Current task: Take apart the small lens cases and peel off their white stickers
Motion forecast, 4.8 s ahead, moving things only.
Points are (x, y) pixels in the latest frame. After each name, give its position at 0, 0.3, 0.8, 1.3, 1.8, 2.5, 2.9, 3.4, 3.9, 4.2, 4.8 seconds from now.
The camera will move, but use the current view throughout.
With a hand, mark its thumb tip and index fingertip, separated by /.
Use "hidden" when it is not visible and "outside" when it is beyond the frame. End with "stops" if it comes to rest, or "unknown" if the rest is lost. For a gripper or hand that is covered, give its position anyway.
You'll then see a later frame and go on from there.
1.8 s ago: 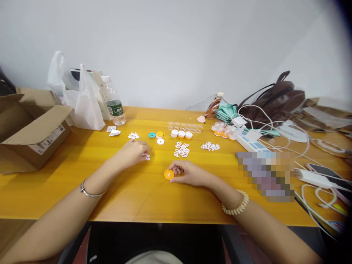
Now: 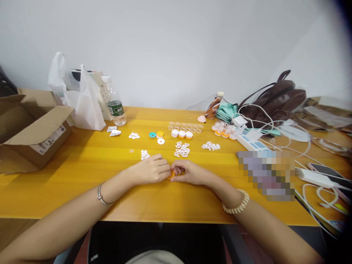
orange disc with center hole: (171, 175) (171, 175) (171, 175) (171, 175) (170, 174) (170, 173) (171, 169) (174, 165) (149, 140) (152, 141) (153, 140)
left hand: (169, 173)/(167, 175) (168, 173)/(167, 174) (171, 173)/(170, 172) (170, 173)/(169, 173) (163, 160)/(162, 161) (128, 150)/(126, 152) (130, 145)/(127, 147) (170, 172)/(174, 170) (149, 142)/(150, 143) (150, 143)/(152, 145) (168, 167)/(172, 162)
right hand: (171, 181)/(174, 175) (170, 181)/(173, 174) (171, 181)/(172, 174) (171, 181)/(172, 175) (171, 181)/(170, 173) (172, 180)/(170, 172) (172, 176)/(172, 168) (172, 171)/(172, 165) (174, 164)/(171, 158) (181, 152)/(179, 150) (204, 134)/(204, 137)

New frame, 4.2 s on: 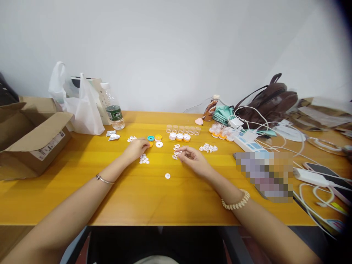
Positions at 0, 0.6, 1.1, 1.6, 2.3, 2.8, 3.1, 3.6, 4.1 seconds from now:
small white disc with peg: (168, 176) (168, 176) (167, 176) (168, 179) (125, 136) (127, 136) hidden hidden hidden
clear case cap: hidden hidden (234, 135) (232, 137) (183, 153) (174, 172) (173, 171) (168, 171) (169, 172)
round white case body: hidden hidden hidden (230, 139) (180, 158) (172, 176) (170, 175) (167, 173) (168, 173)
orange case base with white crosspiece: hidden hidden hidden hidden (179, 160) (171, 178) (170, 178) (167, 175) (168, 175)
left hand: (149, 146)/(151, 148) (166, 169)/(170, 165) (169, 178)/(170, 180) (169, 177)/(171, 181) (123, 136)/(126, 133) (126, 137)/(128, 131) (138, 139)/(140, 135) (170, 182)/(164, 174) (167, 183)/(167, 175)
right hand: (178, 154)/(176, 153) (201, 137)/(201, 139) (233, 133)/(235, 132) (229, 135)/(235, 134) (182, 157)/(184, 151) (173, 177)/(173, 170) (170, 177)/(172, 169) (163, 179)/(168, 169) (165, 177)/(167, 169)

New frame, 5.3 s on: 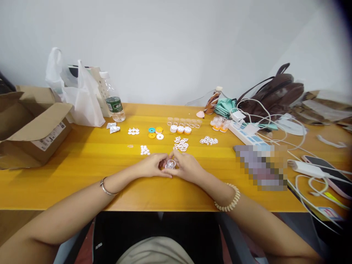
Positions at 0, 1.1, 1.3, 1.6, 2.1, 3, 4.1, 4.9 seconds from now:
clear case cap: (171, 164) (171, 166) (172, 165) (172, 166) (171, 163) (178, 157) (204, 125) (203, 124)
right hand: (167, 172)/(169, 160) (169, 173)/(167, 164) (168, 170)/(168, 162) (169, 170)/(168, 165) (167, 170)/(167, 161) (173, 161)/(174, 152) (206, 126)/(208, 119) (171, 174)/(169, 167)

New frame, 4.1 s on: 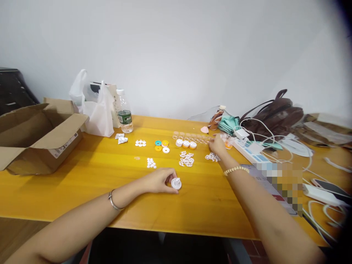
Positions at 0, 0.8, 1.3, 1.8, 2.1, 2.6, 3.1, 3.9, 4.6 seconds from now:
white perforated wheel: (176, 183) (177, 184) (178, 185) (176, 170) (175, 168) (172, 169) (175, 171) (176, 175) (177, 169)
left hand: (178, 195)/(176, 183) (176, 193)/(177, 178) (179, 189)/(179, 186) (177, 173)/(181, 168) (178, 170)/(178, 166) (177, 174)/(173, 167) (178, 176)/(177, 170) (174, 176)/(174, 177) (174, 170)/(172, 165)
right hand: (211, 142)/(213, 136) (178, 191)/(176, 183) (177, 192)/(176, 189) (177, 191)/(173, 186) (180, 184)/(177, 177) (173, 176)/(173, 182) (176, 174)/(176, 182) (176, 175)/(172, 177) (179, 167)/(177, 169)

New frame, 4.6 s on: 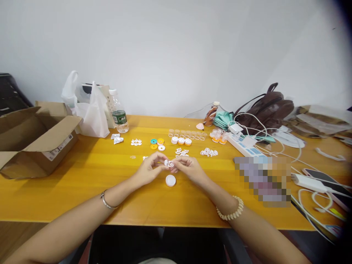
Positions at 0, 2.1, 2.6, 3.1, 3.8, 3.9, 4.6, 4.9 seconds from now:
left hand: (168, 166)/(166, 161) (165, 166)/(168, 161) (166, 168)/(168, 162) (167, 166)/(171, 162) (169, 161)/(168, 165) (169, 162)/(169, 169) (170, 166)/(170, 175) (169, 165)/(171, 171)

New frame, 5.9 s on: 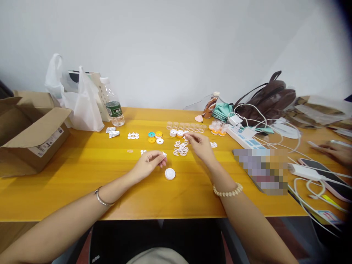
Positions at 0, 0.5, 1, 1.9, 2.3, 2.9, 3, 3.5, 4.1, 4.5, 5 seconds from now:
round white case body: (170, 174) (170, 174) (170, 174) (170, 174) (170, 174) (169, 170) (169, 170) (197, 131) (196, 131) stops
white perforated wheel: (185, 137) (177, 144) hidden hidden hidden hidden hidden hidden hidden hidden hidden
small white plastic hub: (164, 155) (166, 156) (166, 154) (211, 147) hidden hidden hidden hidden hidden hidden hidden
left hand: (168, 155)/(166, 163) (169, 157)/(167, 163) (167, 156)/(166, 163) (171, 175)/(170, 167) (170, 181)/(171, 171) (169, 177)/(168, 169) stops
right hand: (185, 136)/(182, 136) (176, 144)/(176, 141) (168, 152)/(165, 152) (211, 146)/(212, 145) (191, 141)/(197, 143) (170, 176)/(171, 169) (172, 176)/(170, 169) (196, 133)/(198, 128) (195, 133)/(197, 127) (188, 134)/(188, 130) (189, 133)/(190, 128)

